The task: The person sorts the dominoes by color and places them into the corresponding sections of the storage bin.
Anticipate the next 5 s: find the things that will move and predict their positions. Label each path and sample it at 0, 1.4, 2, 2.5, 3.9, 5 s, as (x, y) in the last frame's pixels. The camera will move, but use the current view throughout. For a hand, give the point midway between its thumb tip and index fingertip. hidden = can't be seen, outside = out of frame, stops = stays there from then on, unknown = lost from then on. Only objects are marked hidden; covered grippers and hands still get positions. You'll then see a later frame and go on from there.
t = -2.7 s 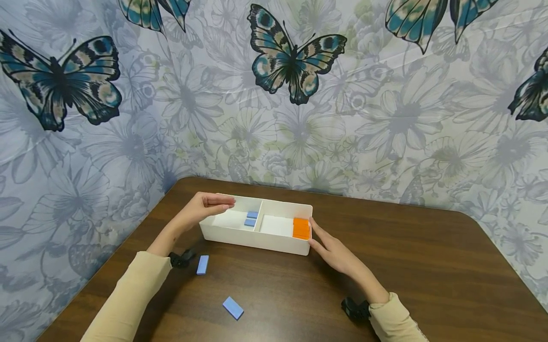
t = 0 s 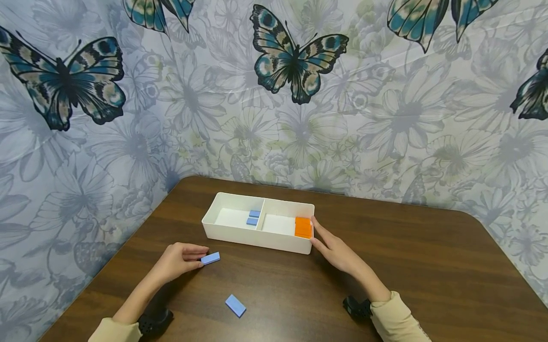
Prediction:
light blue domino: (210, 258) (230, 221) (243, 214) (248, 220) (251, 221) (253, 220)
left hand: (204, 260) (222, 221) (235, 213) (240, 215) (246, 222) (248, 210)

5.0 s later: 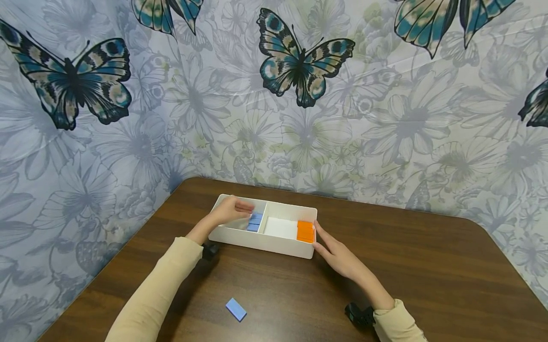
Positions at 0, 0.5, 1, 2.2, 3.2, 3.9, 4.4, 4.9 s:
light blue domino: (236, 309) (236, 309) (236, 309) (236, 309) (243, 310) (247, 308) (250, 305) (254, 293)
left hand: (250, 213) (248, 211) (241, 251) (237, 305) (239, 305) (244, 303) (247, 303) (249, 291)

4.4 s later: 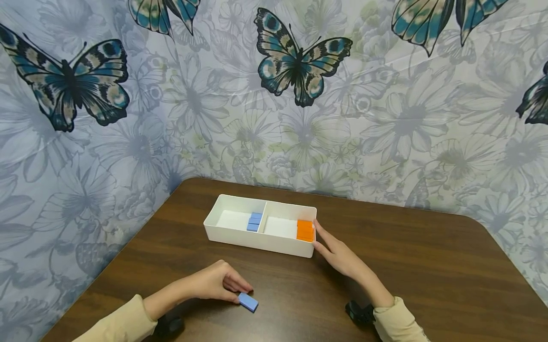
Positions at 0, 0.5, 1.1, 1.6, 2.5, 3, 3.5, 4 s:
light blue domino: (248, 302) (252, 290) (249, 249) (246, 224) (249, 227) stops
left hand: (245, 300) (247, 288) (244, 247) (240, 223) (241, 225) (243, 227) (245, 227) (248, 226)

